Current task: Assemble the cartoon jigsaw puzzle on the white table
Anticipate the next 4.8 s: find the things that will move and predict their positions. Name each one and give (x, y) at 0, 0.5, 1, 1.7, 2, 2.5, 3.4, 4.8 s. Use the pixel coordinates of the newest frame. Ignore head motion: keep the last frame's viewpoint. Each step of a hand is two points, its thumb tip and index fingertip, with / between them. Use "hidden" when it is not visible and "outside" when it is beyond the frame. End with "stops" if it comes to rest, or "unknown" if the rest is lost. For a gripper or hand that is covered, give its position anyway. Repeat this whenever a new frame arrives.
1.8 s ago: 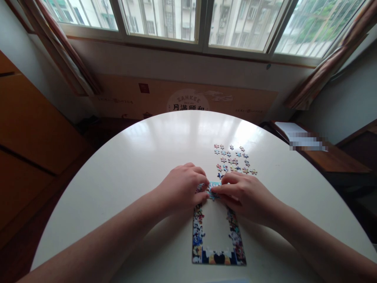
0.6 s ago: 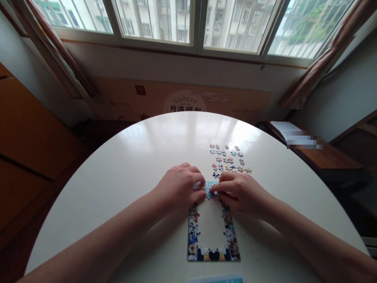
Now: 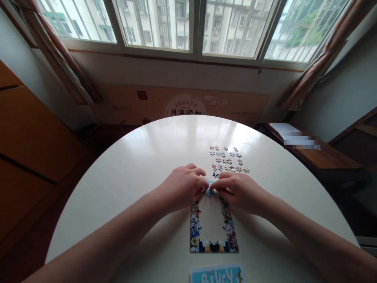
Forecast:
left hand: (203, 190)/(208, 192) (200, 190)/(205, 194) (195, 183)/(204, 186) (194, 180)/(203, 186) (204, 184)/(208, 184) (210, 190)/(210, 188) (210, 192)/(209, 188) (207, 192)/(210, 187)
right hand: (219, 191)/(208, 193) (227, 180)/(218, 183) (223, 188)/(214, 191) (222, 189)/(214, 192) (220, 187)/(215, 189) (216, 188)/(213, 191) stops

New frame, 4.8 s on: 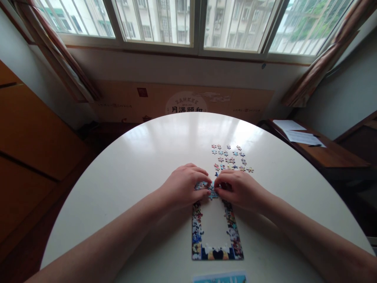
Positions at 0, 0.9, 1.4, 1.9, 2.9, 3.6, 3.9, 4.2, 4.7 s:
left hand: (210, 193)/(213, 188) (210, 194)/(212, 188) (210, 194)/(212, 187) (209, 190)/(212, 185) (206, 188)/(206, 190) (206, 187)/(205, 189) (208, 185)/(205, 189) (206, 181)/(205, 184) (206, 187)/(209, 188)
right hand: (219, 190)/(215, 191) (219, 189)/(216, 189) (218, 188)/(216, 189) (218, 190)/(217, 190) (217, 200)/(211, 201) (217, 199)/(212, 204) stops

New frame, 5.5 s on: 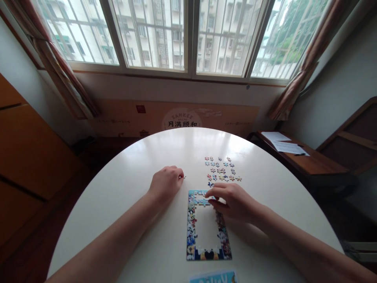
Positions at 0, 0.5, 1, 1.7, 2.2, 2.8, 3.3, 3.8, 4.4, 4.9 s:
blue and white jigsaw piece: (213, 164) (213, 164) (213, 164) (213, 164) (213, 164) (213, 164) (213, 163) (212, 186) (210, 192) (209, 189)
left hand: (181, 176)/(182, 179) (189, 181)/(191, 185) (188, 193)/(192, 195) (194, 200)/(182, 202) (197, 202)/(202, 207) (190, 177)/(190, 180) (189, 176)/(189, 179) (201, 184)/(203, 187) (212, 198)/(211, 193) (209, 189)/(207, 194)
right hand: (212, 200)/(207, 200) (221, 163)/(217, 164) (215, 172)/(212, 173) (216, 201)/(211, 203) (218, 200)/(214, 203) (216, 163)/(216, 162) (214, 166)/(215, 165) (213, 186)/(214, 185) (212, 201)/(215, 191) (213, 185)/(213, 182)

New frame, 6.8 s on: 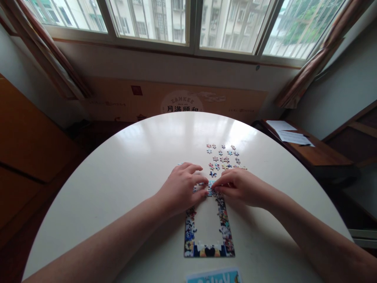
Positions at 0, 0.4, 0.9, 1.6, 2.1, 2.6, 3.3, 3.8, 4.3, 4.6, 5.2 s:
blue and white jigsaw piece: (209, 152) (209, 152) (209, 152) (209, 152) (209, 152) (209, 152) (209, 153) (202, 170) (202, 170) (203, 174) (199, 187)
left hand: (209, 193)/(209, 187) (208, 192)/(208, 186) (208, 192)/(207, 186) (198, 173)/(200, 172) (169, 146)/(172, 156) (176, 150)/(177, 160) (178, 150)/(178, 160) (199, 169)/(200, 172) (203, 175)/(202, 179) (205, 179)/(204, 181) (194, 191)/(197, 186)
right hand: (217, 190)/(211, 193) (223, 180)/(218, 183) (218, 191)/(213, 195) (216, 189)/(212, 194) (220, 151)/(217, 152) (209, 152)/(212, 152) (209, 156)/(208, 153) (204, 171)/(201, 161) (211, 166)/(209, 160) (207, 180)/(202, 180) (204, 189)/(200, 190)

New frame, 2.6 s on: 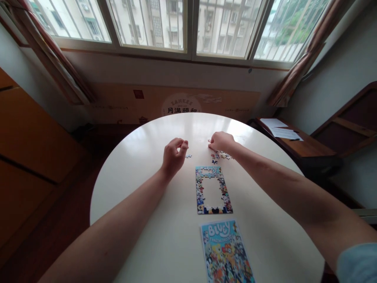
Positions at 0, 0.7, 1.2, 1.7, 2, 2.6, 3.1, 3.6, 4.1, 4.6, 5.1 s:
blue and white jigsaw piece: (210, 146) (210, 147) (206, 156) (207, 155) (208, 158) (205, 169) (201, 172) stops
left hand: (186, 143)/(187, 151) (187, 143)/(187, 151) (204, 156)/(205, 159) (207, 158)/(207, 163) (209, 162)/(208, 165) (201, 173)/(202, 170) (199, 176)/(200, 175) (198, 177)/(200, 175) (198, 176)/(200, 174) (172, 156)/(171, 156) (187, 158)/(186, 159)
right hand: (210, 146)/(212, 146) (210, 149)/(209, 147) (208, 157)/(205, 151) (213, 152)/(211, 149) (211, 162)/(207, 163) (208, 171)/(205, 173) (206, 174)/(203, 176) (208, 174)/(203, 175) (210, 168)/(206, 170) (230, 144)/(223, 145) (220, 158)/(214, 159)

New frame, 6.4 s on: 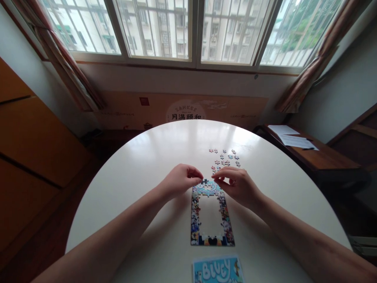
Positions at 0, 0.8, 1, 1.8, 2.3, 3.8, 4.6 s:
light blue jigsaw piece: (205, 181) (209, 183) (207, 183) (208, 185) stops
left hand: (202, 183)/(205, 183) (205, 183)/(208, 184) (203, 182)/(207, 182) (203, 190)/(207, 186) (204, 185)/(207, 183) (202, 189)/(207, 191) (202, 188)/(205, 187)
right hand: (217, 180)/(211, 180) (213, 184)/(211, 186) (214, 184)/(210, 186) (215, 187)/(210, 187) (216, 184)/(209, 180) (215, 188)/(212, 191) (214, 188)/(212, 191)

